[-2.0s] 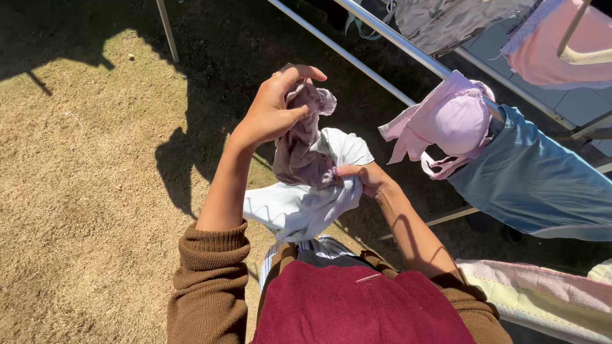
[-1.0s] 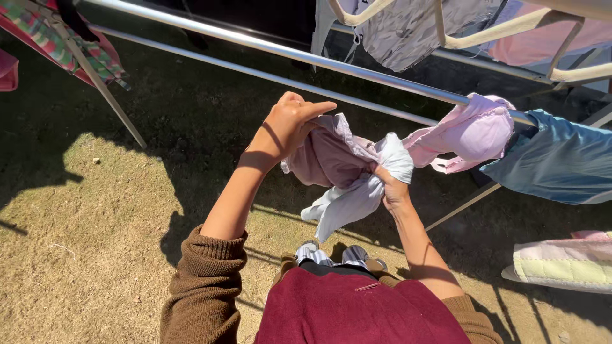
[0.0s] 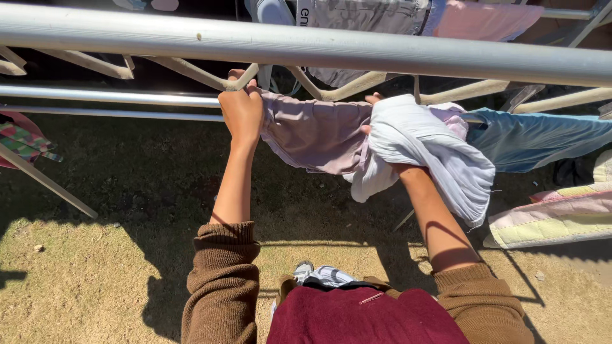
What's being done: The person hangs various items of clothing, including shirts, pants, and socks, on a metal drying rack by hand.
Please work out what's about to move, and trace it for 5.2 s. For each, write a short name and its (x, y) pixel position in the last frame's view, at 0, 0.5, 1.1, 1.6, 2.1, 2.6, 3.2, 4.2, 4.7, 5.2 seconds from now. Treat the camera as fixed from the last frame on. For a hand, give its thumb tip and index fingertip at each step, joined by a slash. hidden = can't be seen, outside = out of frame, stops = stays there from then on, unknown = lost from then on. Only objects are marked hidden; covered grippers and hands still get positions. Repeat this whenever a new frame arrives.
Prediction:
mauve underwear: (314, 134) (355, 128) (423, 162) stops
white pants: (426, 148) (431, 160) (379, 211) (278, 209) (263, 201) (282, 193) (320, 154) (261, 135) (321, 127) (320, 147)
left hand: (252, 83)/(248, 77) (295, 102)/(291, 95) (379, 187)/(383, 177) (205, 232)/(232, 181) (221, 200)/(226, 164) (301, 167)/(304, 159) (246, 146)/(252, 127) (235, 95)/(261, 90) (158, 77)/(182, 74) (272, 99)/(246, 91)
right hand: (371, 125)/(372, 107) (406, 134)/(423, 111) (375, 246)/(358, 223) (339, 207)/(325, 188) (300, 176)/(294, 157) (307, 155)/(321, 140) (413, 161)/(399, 143) (294, 114)/(281, 126) (411, 85)/(391, 77) (359, 118)/(354, 97)

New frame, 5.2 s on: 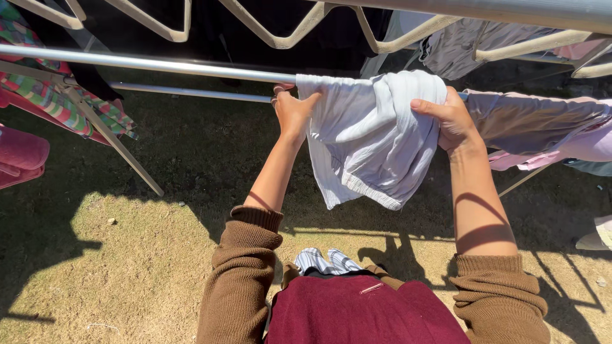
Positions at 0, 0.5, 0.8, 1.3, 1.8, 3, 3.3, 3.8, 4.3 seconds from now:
white pants: (373, 134) (304, 118) (293, 144) (294, 143) (293, 132) (254, 117) (254, 117) hidden hidden
left hand: (318, 91)/(292, 84) (137, 69)/(149, 64) (160, 110)/(167, 113) (149, 109)/(155, 112) (126, 92)/(122, 96) (443, 231)/(440, 223) (514, 240)/(512, 238) outside outside
right hand: (415, 103)/(407, 84) (456, 84)/(452, 72) (423, 107)/(424, 103) (430, 137)/(450, 118) (456, 124)/(460, 120) (525, 282)/(532, 271) outside outside outside

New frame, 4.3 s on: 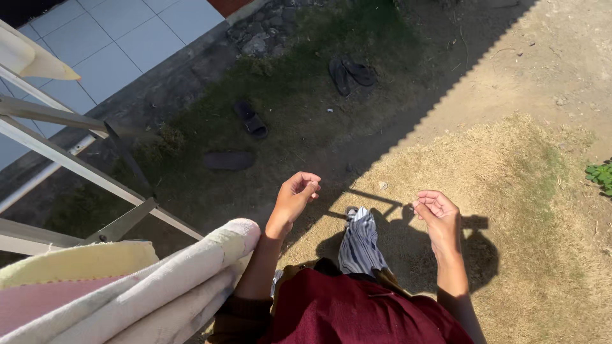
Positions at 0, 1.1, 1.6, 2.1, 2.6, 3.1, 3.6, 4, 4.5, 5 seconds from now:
left hand: (315, 181)/(319, 180) (158, 138)/(160, 136) (10, 124)/(10, 122) outside outside outside outside outside outside outside
right hand: (415, 205)/(417, 194) (199, 88)/(193, 86) (51, 72)/(46, 71) outside outside outside outside outside outside outside

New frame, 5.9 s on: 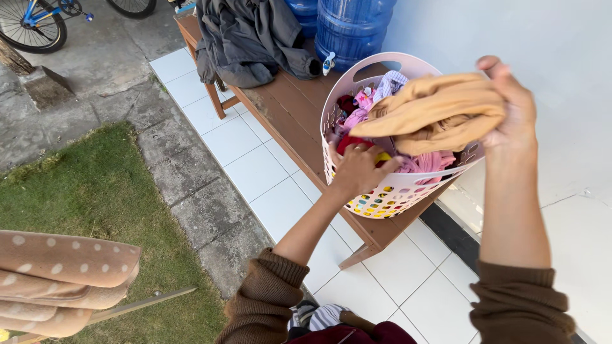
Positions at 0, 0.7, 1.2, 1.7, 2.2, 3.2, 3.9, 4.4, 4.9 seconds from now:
orange shirt: (440, 113) (304, 200) (262, 251) (276, 240) (257, 254) (260, 261) (240, 275) (219, 272) outside
left hand: (400, 165)/(383, 150) (278, 216)/(272, 191) (271, 232)/(264, 211) (225, 266)/(218, 250) (232, 283)/(229, 275) (190, 265)/(179, 252) (178, 259)/(178, 255) (232, 304)/(230, 295) (172, 339)/(178, 318)
right hand: (505, 68)/(489, 73) (358, 179)/(353, 174) (273, 229)/(261, 219) (286, 205)/(280, 208) (281, 220)/(269, 211) (267, 234)/(261, 227) (238, 245)/(218, 244) (209, 224)/(190, 219) (206, 324)/(186, 314)

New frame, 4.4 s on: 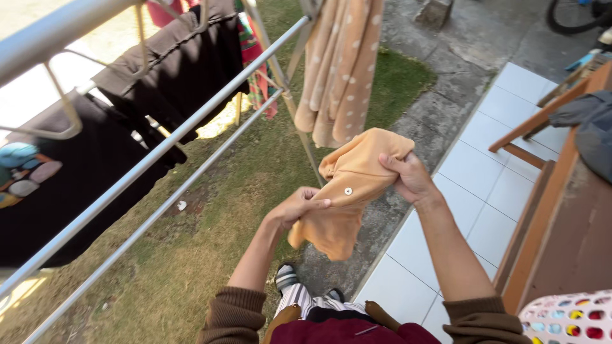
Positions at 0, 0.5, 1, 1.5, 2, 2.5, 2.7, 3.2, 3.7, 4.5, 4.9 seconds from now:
orange shirt: (346, 186) (277, 199) (256, 130) (230, 27) outside outside outside outside outside outside outside
left hand: (329, 205)/(334, 202) (298, 172)/(310, 170) (229, 112)/(233, 97) outside outside outside outside outside outside outside outside
right hand: (383, 155)/(378, 141) (306, 198)/(307, 183) (297, 86)/(291, 77) outside outside outside outside outside outside outside outside

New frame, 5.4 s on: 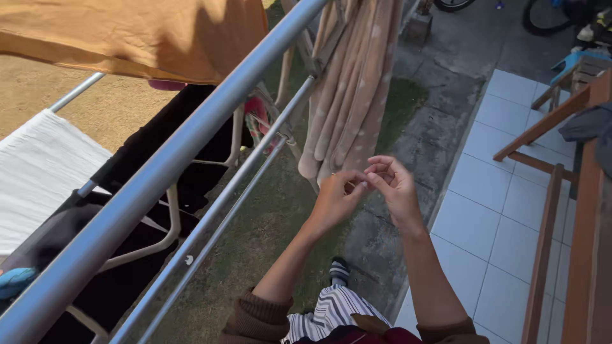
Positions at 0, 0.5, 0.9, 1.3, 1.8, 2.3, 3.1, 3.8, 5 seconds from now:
small lavender striped garment: hidden outside outside outside outside outside outside outside (328, 302)
left hand: (365, 184)/(366, 180) (505, 301)/(509, 297) outside outside outside outside outside outside (314, 299)/(313, 291)
right hand: (370, 174)/(370, 161) (540, 311)/(549, 300) outside outside outside outside outside outside (342, 282)/(341, 278)

